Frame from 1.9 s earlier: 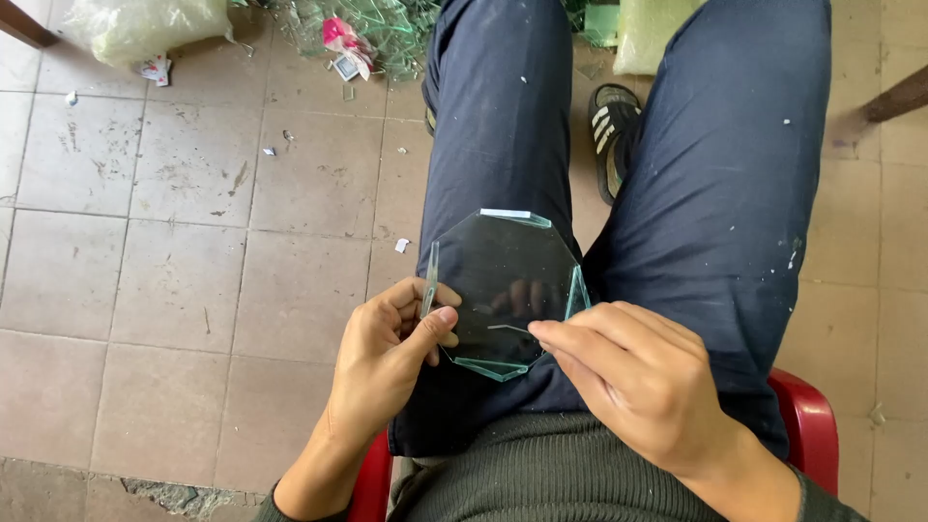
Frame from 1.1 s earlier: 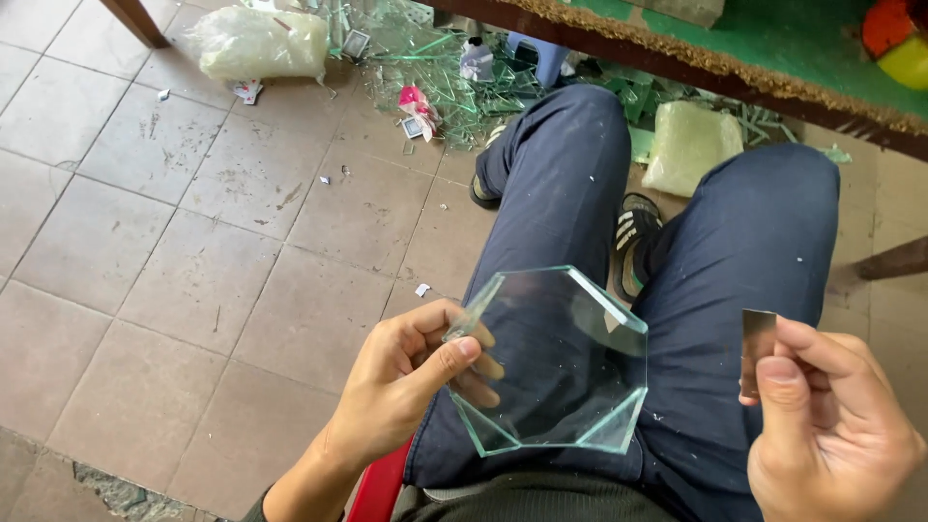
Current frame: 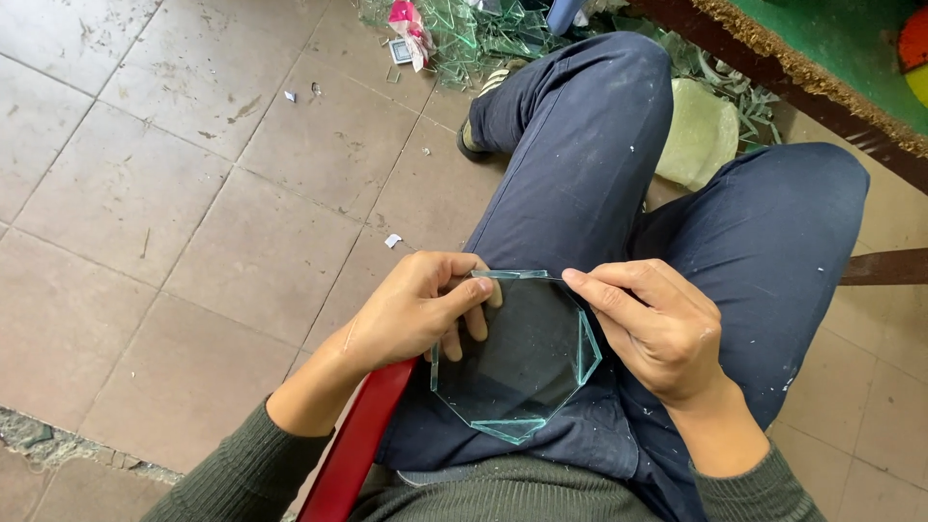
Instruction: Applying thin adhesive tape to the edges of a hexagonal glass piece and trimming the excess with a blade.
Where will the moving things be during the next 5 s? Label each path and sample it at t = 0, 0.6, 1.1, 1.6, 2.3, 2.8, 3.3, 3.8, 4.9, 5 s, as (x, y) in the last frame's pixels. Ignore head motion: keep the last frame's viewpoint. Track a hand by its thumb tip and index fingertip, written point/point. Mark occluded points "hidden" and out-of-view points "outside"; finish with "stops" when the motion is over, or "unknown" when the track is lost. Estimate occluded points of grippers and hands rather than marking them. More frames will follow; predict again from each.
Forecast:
thin metal blade: (554, 278) (557, 278) (552, 278) (546, 289) (555, 282) (556, 281) (550, 281) (552, 279) (551, 280) (536, 286)

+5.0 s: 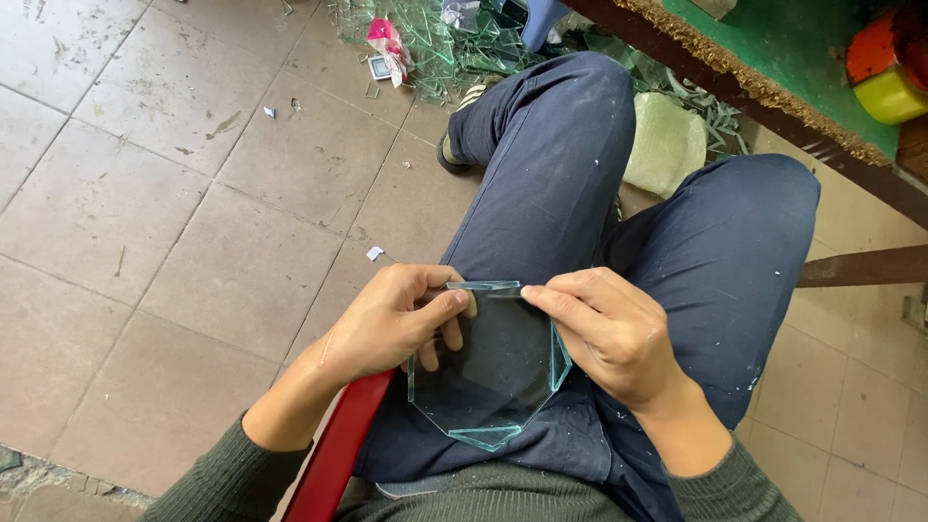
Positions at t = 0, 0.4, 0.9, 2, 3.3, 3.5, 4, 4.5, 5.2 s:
thin metal blade: (508, 294) (514, 293) (524, 290) (520, 300) (528, 294) (529, 289) (526, 296) (530, 289) (534, 294)
left hand: (466, 298)/(475, 317) (467, 298)/(475, 315) (465, 300)/(474, 317) (469, 299)/(476, 313) (482, 310)/(474, 322) (483, 311)/(474, 323) (478, 316)/(472, 326) stops
right hand: (549, 292)/(529, 300) (555, 293)/(534, 300) (560, 291)/(538, 293) (559, 296)/(543, 305) (567, 291)/(547, 298) (568, 291)/(546, 294) (566, 294)/(545, 300) (569, 291)/(547, 295) (575, 289)/(552, 295)

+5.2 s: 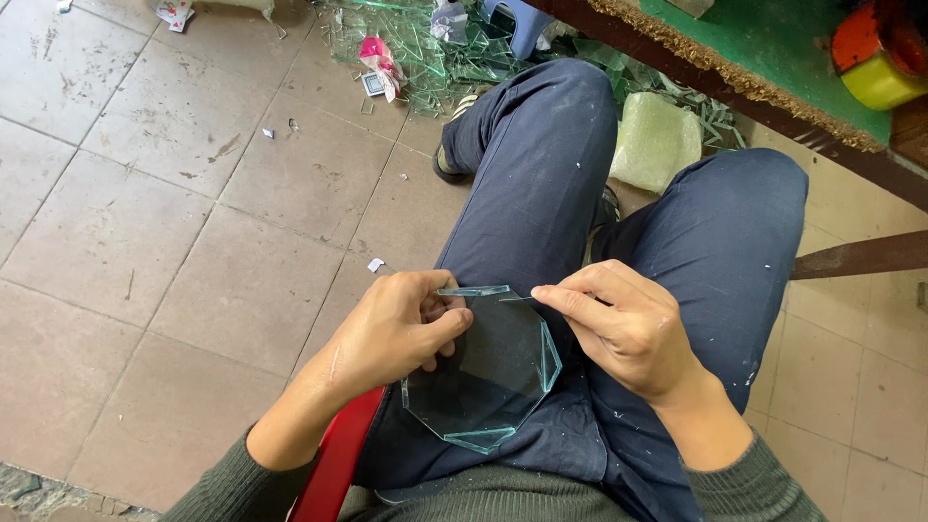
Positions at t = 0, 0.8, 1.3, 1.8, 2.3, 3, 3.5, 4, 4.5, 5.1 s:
polygonal clear glass piece with raised sides: (480, 368) (479, 368) (479, 368) (479, 368) (479, 368) (478, 368) (464, 340) (473, 382) (482, 417) (487, 414)
thin metal blade: (519, 297) (533, 303) (592, 310) (629, 327) (631, 332) (626, 344) (633, 312) (568, 346) (562, 367) (553, 355)
left hand: (465, 323)/(461, 331) (436, 279)/(433, 276) (478, 312)/(450, 321) (482, 378)/(497, 314) (499, 390)/(485, 388) (473, 336)/(461, 327) (445, 327)/(435, 281) (465, 368)/(460, 321) (470, 410)/(465, 348) (469, 406)/(461, 329)
right hand: (560, 291)/(537, 297) (566, 299)/(554, 306) (623, 313)/(617, 310) (662, 332)/(654, 332) (659, 338)/(655, 339) (637, 345)/(622, 355) (636, 322)/(633, 341) (598, 353)/(590, 354) (591, 374)/(582, 367) (575, 368)/(568, 362)

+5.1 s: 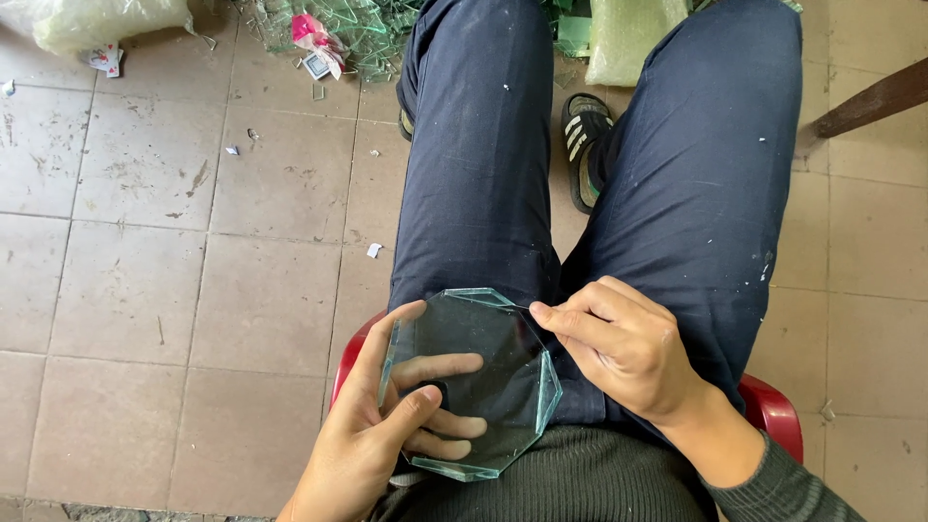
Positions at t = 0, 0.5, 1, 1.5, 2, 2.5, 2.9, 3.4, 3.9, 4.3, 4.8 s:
thin metal blade: (519, 307) (503, 302) (520, 307) (501, 303) (505, 305) (520, 307) (520, 308) (515, 333) (505, 319) (504, 318) (497, 313)
right hand: (547, 315)/(535, 312) (524, 313)/(516, 308) (550, 319)/(537, 309) (525, 313)/(511, 301) (532, 315)/(518, 305) (547, 321)/(534, 307) (548, 324)/(535, 311) (549, 340)/(535, 336) (541, 330)/(518, 323) (550, 325)/(517, 320) (544, 320)/(508, 314)

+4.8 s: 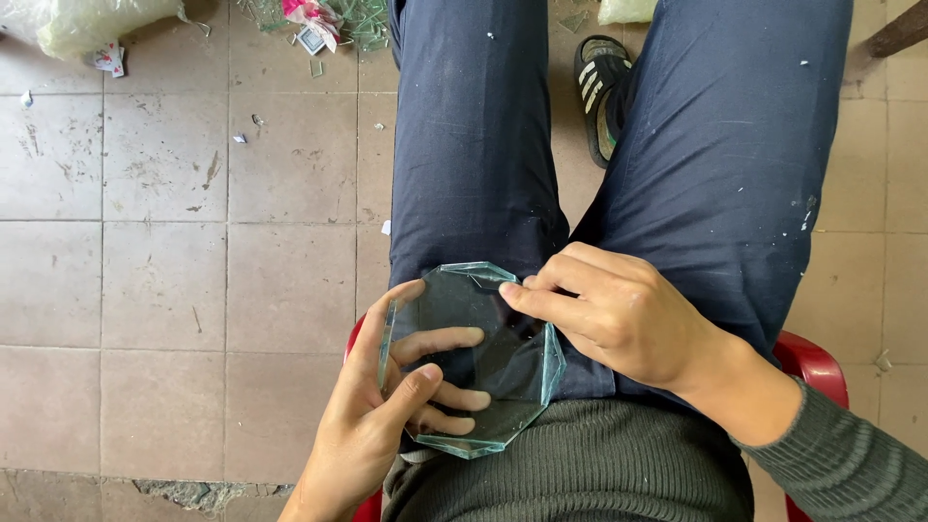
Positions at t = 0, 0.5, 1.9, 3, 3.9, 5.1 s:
thin metal blade: (494, 289) (505, 310) (502, 284) (492, 283) stops
right hand: (545, 292)/(506, 289) (548, 311)/(527, 304) (544, 293)/(519, 283) (535, 293)/(507, 283) (530, 293)/(501, 287) (517, 295)/(499, 288)

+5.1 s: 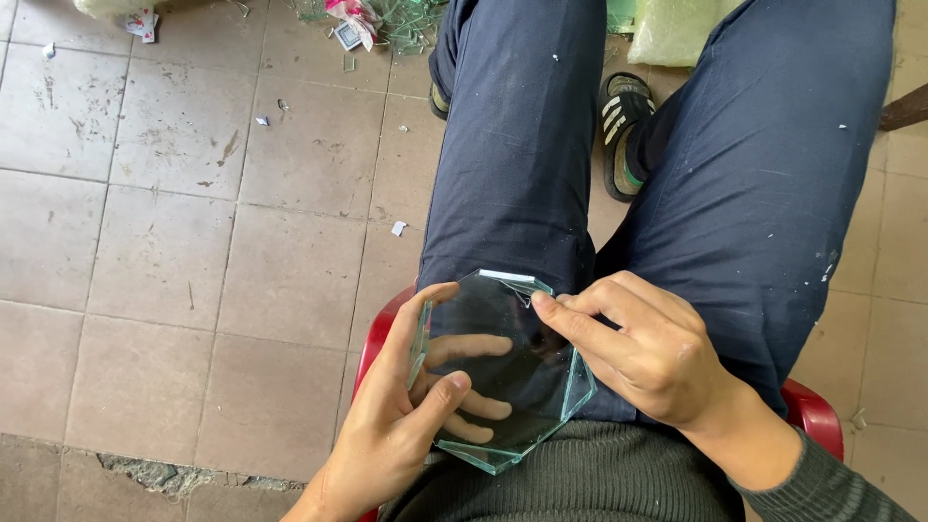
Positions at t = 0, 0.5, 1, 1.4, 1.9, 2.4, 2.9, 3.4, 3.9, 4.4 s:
thin metal blade: (525, 294) (525, 310) (534, 295) (533, 296) (543, 301) (552, 304) (554, 306) (540, 318) stops
left hand: (468, 370)/(455, 288) (468, 371)/(457, 289) (463, 380)/(453, 289) (468, 382)/(457, 290) (468, 382)/(462, 291) (473, 385)/(464, 292) (472, 389)/(464, 291) stops
right hand: (554, 306)/(538, 297) (571, 325)/(549, 314) (567, 314)/(552, 301) (568, 313)/(550, 302) (575, 317)/(564, 305) (581, 322)/(578, 316) (583, 325)/(577, 315) (567, 335)/(565, 331) (578, 333)/(576, 329) (570, 331)/(567, 325)

